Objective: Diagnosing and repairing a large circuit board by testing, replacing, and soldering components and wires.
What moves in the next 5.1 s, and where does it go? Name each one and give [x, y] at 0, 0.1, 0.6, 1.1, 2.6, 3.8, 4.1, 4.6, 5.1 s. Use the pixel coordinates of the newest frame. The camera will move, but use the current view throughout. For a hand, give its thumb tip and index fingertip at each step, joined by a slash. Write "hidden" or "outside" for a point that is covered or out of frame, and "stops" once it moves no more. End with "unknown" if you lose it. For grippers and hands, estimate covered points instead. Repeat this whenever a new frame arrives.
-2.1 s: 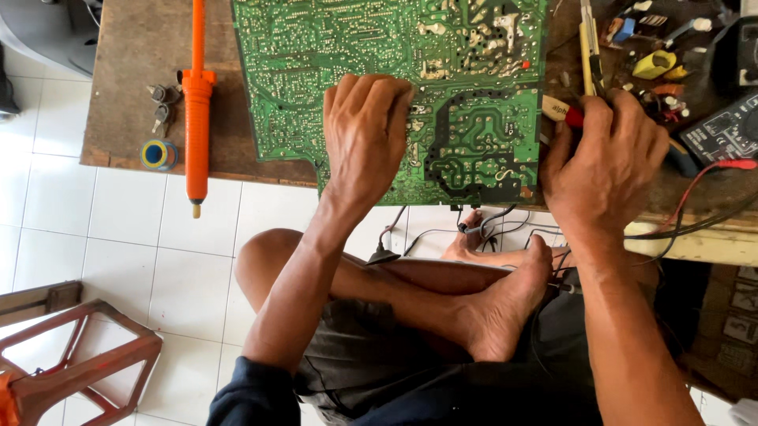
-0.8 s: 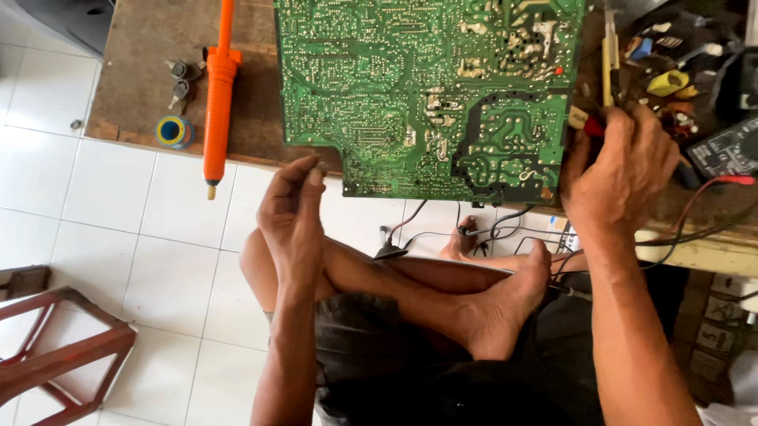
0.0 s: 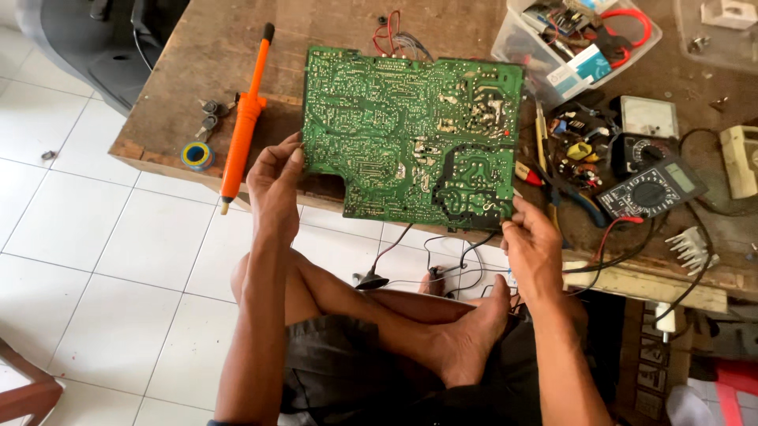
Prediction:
large green and brown circuit board: [412, 136] [412, 137] [399, 144] [530, 67] [657, 151] [638, 159] [631, 162] [616, 161] [620, 164]
short thin metal wire: [324, 170] [323, 167] [310, 146] hidden [498, 141] hidden hidden hidden hidden
left hand: [300, 149]/[299, 147] [302, 146]/[301, 145] [300, 159]/[298, 154] [623, 197]/[641, 194] [489, 148]/[490, 146] [494, 164]/[509, 152] [497, 167]/[509, 167] [503, 171]/[512, 168] [505, 172]/[515, 173]
right hand: [508, 225]/[513, 201] [508, 227]/[508, 198] [490, 258]/[486, 222] [493, 278]/[486, 261] [736, 196]/[747, 198] outside outside [705, 255]/outside [724, 261]/[736, 271]

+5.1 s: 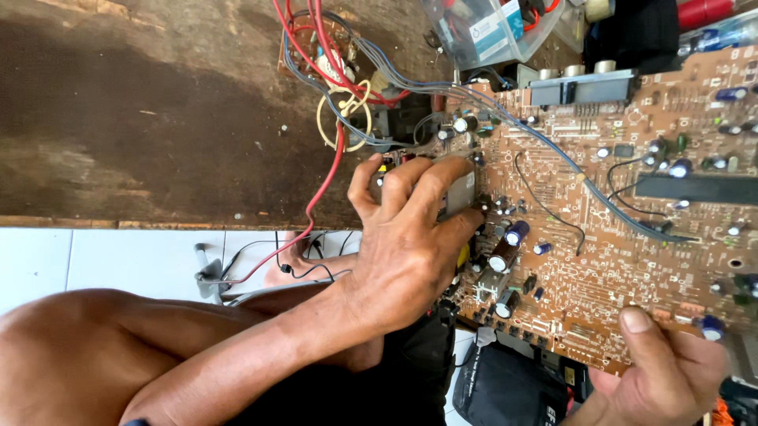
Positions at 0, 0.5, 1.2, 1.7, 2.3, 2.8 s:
right hand: [637, 312]/[632, 310] [638, 313]/[670, 309] [635, 313]/[660, 310] [634, 319]/[666, 298] [639, 310]/[672, 317] [636, 312]/[668, 314]

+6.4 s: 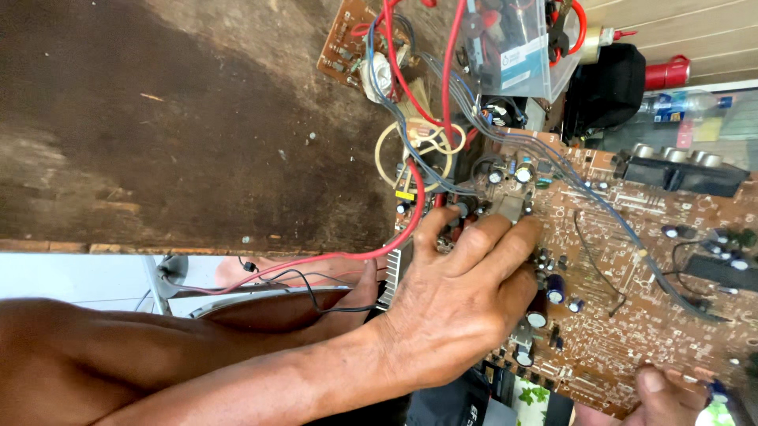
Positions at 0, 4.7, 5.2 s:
left hand: [521, 287]/[514, 279] [527, 262]/[525, 261] [525, 262]/[528, 259]

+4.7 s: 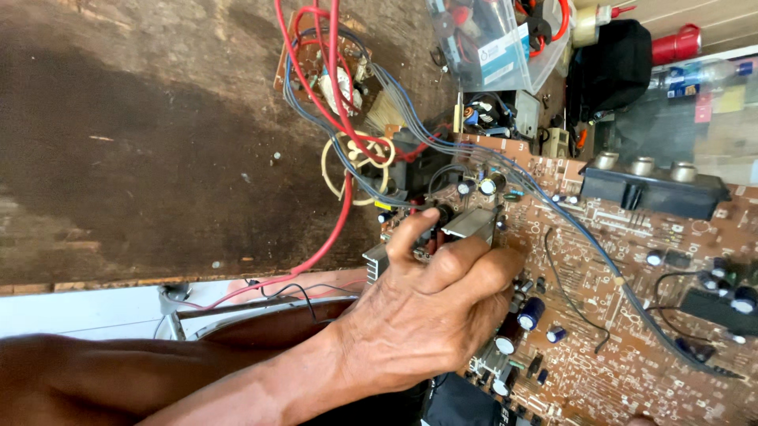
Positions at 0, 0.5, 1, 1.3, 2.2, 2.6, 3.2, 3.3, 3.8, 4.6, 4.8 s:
large green and brown circuit board: [592, 302] [590, 300] [591, 287] [598, 258] [587, 379] [399, 409] [318, 230] [306, 226] [310, 231] [310, 243] [324, 261]
left hand: [503, 287]/[501, 283] [500, 286]/[504, 281] [481, 304]/[502, 288] [485, 319]/[528, 288] unknown

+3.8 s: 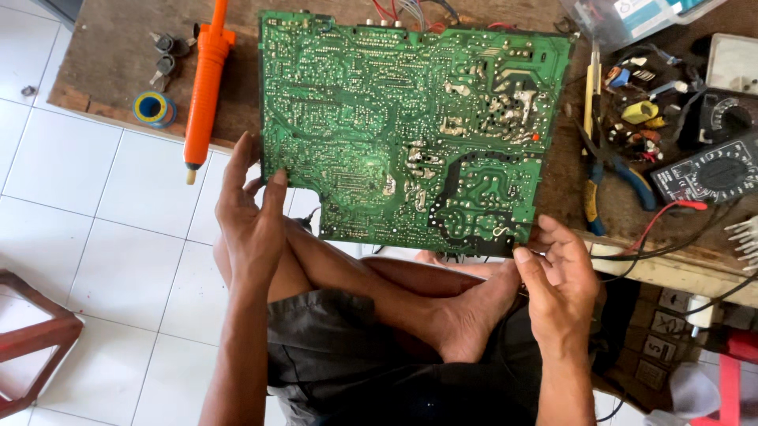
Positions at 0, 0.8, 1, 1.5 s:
large green and brown circuit board: [405, 133] [401, 136] [402, 138] [413, 153]
left hand: [279, 175]/[246, 138] [320, 238]/[335, 224] [323, 238]/[341, 227] [345, 238]/[359, 233]
right hand: [520, 252]/[542, 219] [424, 275]/[451, 221] [422, 251]/[449, 220] [428, 259]/[448, 224]

